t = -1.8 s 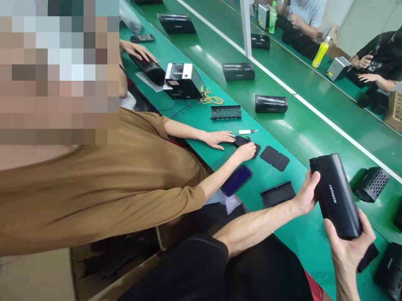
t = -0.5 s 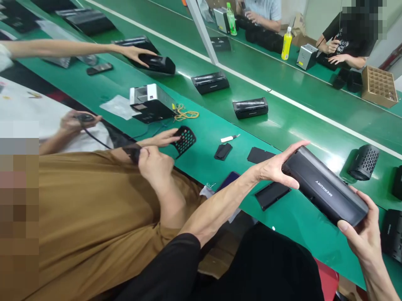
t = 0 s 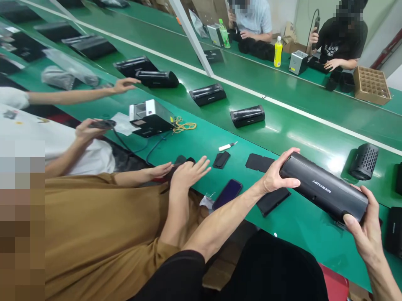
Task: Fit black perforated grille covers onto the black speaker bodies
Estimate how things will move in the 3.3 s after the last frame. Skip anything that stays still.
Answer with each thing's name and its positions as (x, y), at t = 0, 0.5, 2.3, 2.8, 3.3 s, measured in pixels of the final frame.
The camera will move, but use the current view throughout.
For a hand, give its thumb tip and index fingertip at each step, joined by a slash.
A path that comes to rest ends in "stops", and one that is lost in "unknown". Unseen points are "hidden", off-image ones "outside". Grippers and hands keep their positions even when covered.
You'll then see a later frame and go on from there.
black speaker body: (324, 188) (328, 191) (320, 210) (306, 177) (307, 178)
left hand: (303, 186)/(302, 151) (304, 188)/(299, 163) (296, 209)/(298, 170) (295, 158)/(296, 156) (294, 158)/(297, 160)
right hand: (346, 214)/(363, 186) (333, 207)/(341, 178) (338, 228)/(343, 208) (315, 185)/(323, 176) (322, 166)/(323, 169)

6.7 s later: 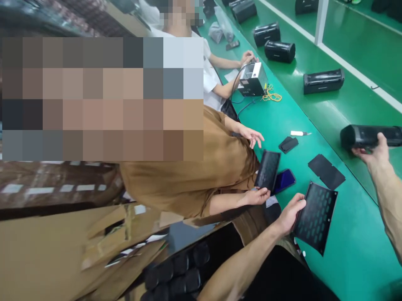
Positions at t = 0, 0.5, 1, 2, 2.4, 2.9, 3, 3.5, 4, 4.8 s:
black speaker body: (371, 137) outside outside outside outside outside outside outside outside hidden
black perforated grille cover: (315, 217) (334, 230) (361, 248) (365, 249) (367, 250) (367, 265) (366, 266) (374, 269) hidden hidden
left hand: (307, 201)/(305, 204) (323, 203)/(337, 218) (352, 217)/(376, 247) unknown
right hand: (381, 138)/(370, 137) outside outside outside unknown

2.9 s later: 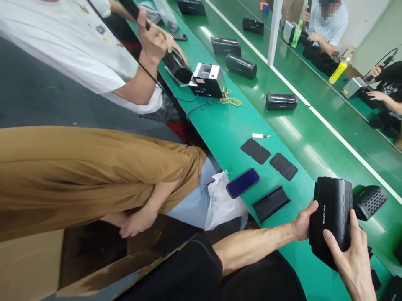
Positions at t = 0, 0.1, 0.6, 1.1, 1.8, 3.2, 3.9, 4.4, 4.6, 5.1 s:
black speaker body: (332, 221) (332, 222) (338, 222) (337, 210) (373, 233) (333, 223) (327, 223) (311, 251) (310, 252) (303, 253)
black perforated grille cover: (313, 219) (313, 220) (319, 221) hidden hidden (333, 219) (328, 221) hidden hidden hidden
left hand: (317, 200)/(337, 206) (318, 200)/(338, 210) (322, 200)/(338, 205) (327, 194)/(335, 191) (358, 215)/(377, 167) (319, 206)/(321, 220) (313, 209)/(315, 230) (318, 237)/(319, 209) (306, 238)/(307, 209) (299, 235)/(301, 212)
right hand: (326, 228)/(353, 211) (326, 228)/(352, 211) (331, 231)/(360, 214) (335, 237)/(372, 217) unknown

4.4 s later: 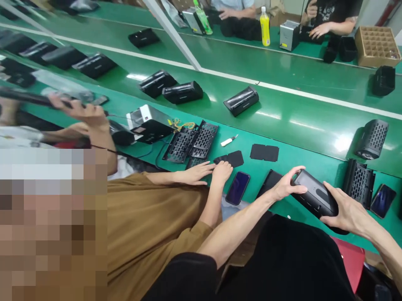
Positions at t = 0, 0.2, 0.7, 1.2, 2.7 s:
black speaker body: (319, 200) (318, 202) (314, 205) (312, 202) (335, 124)
left hand: (308, 191)/(306, 167) (299, 197)/(296, 173) (297, 197)/(296, 177) (297, 186)/(295, 173) (295, 201)/(292, 204)
right hand: (324, 215)/(325, 183) (333, 220)/(340, 192) (331, 217)/(335, 201) unknown

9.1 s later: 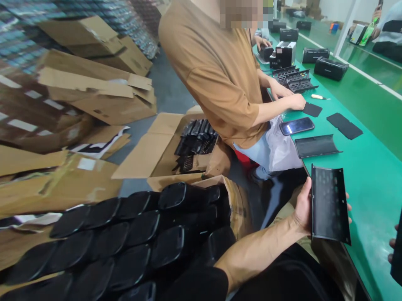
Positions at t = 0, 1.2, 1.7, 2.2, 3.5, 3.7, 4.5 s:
black speaker body: hidden hidden (370, 203) (362, 201) outside outside (386, 209)
black perforated grille cover: (330, 204) (342, 208) (340, 202) hidden hidden hidden hidden
left hand: (307, 176)/(347, 195) (319, 181)/(361, 199) (334, 186)/(366, 185) (333, 178)/(364, 175) (354, 189)/(369, 167) (367, 204)/(350, 137) (348, 213)/(345, 163)

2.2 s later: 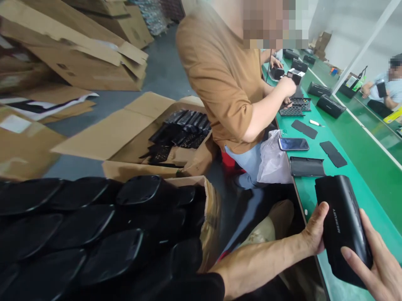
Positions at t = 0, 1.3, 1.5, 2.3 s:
black speaker body: (344, 229) (384, 246) (392, 226) (369, 241)
left hand: (324, 203)/(347, 204) (342, 216)/(353, 198) (356, 232)/(342, 168) (337, 239)/(335, 191)

